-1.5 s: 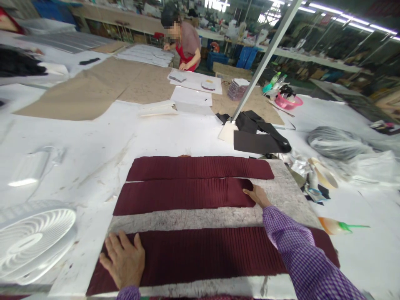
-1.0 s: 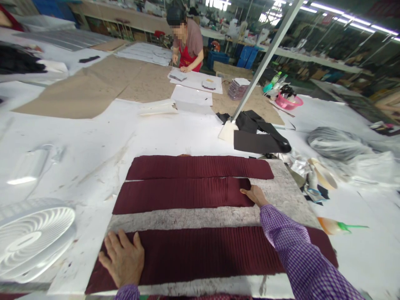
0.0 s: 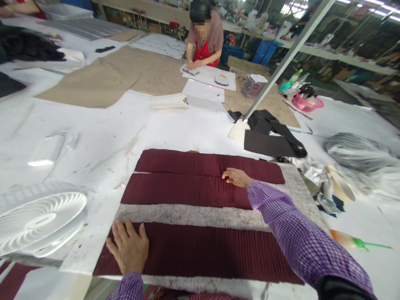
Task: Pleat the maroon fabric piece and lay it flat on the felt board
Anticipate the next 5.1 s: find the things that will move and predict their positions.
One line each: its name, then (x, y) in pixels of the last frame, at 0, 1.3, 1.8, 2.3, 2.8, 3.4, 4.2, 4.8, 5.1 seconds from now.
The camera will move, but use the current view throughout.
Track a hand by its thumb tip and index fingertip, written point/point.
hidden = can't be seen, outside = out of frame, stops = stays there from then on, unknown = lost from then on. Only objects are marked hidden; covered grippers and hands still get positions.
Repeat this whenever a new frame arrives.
right hand: (225, 180)/(224, 178) (224, 182)/(225, 181) (230, 182)/(231, 179) (230, 183)/(232, 181) (228, 182)/(227, 178) (229, 182)/(230, 180) stops

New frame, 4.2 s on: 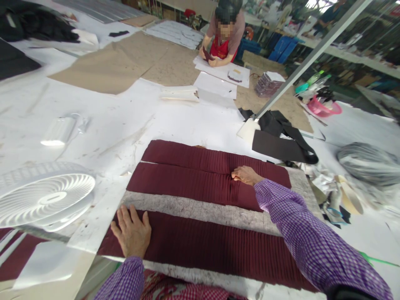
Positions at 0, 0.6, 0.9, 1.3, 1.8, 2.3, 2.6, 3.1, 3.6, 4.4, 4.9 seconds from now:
right hand: (233, 179)/(235, 178) (233, 181)/(236, 179) (233, 181)/(234, 179) (232, 181)/(233, 179) (234, 181)/(235, 178) (230, 190)/(235, 188) (237, 192)/(240, 189) (243, 185)/(241, 178) (236, 181)/(237, 178) (249, 184)/(251, 181) (256, 186)/(258, 185)

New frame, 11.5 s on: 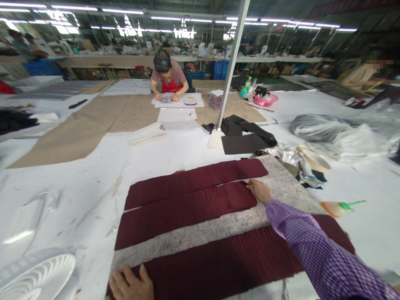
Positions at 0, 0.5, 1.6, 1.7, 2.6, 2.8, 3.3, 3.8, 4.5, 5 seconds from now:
right hand: (247, 185)/(250, 185) (246, 187)/(248, 187) (231, 189)/(229, 184) (227, 188)/(225, 183) (226, 188)/(226, 184) (226, 188)/(226, 185) (226, 188)/(225, 184) (227, 189)/(226, 185) (231, 208)/(231, 204) (230, 206)/(231, 203)

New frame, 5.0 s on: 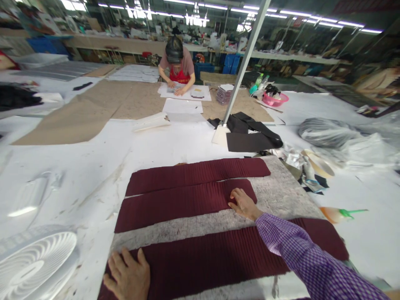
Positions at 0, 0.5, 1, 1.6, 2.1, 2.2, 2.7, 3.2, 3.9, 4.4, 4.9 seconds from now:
right hand: (230, 202)/(232, 199) (228, 198)/(230, 197) (230, 197)/(232, 195) (227, 194)/(229, 192) (234, 190)/(235, 188) (236, 187)/(236, 184) (229, 186)/(227, 180) (228, 186)/(227, 180) (230, 192)/(230, 188) (229, 197)/(230, 194) (231, 195)/(232, 194)

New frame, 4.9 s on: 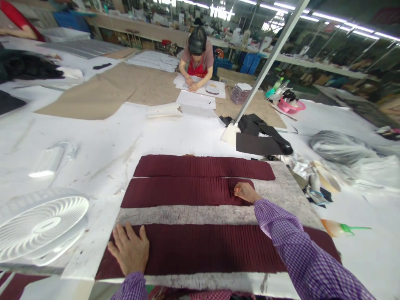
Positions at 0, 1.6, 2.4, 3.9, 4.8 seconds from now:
short maroon pleated fabric strip: (187, 192) (196, 188) stops
left hand: (145, 227)/(129, 222) (237, 186)/(235, 188) (237, 186)/(235, 188) (233, 196)/(239, 190) (233, 196)/(239, 190)
right hand: (234, 192)/(235, 192) (242, 193)/(243, 190) (255, 190)/(256, 191) (255, 189)/(256, 188) (256, 187)/(257, 184)

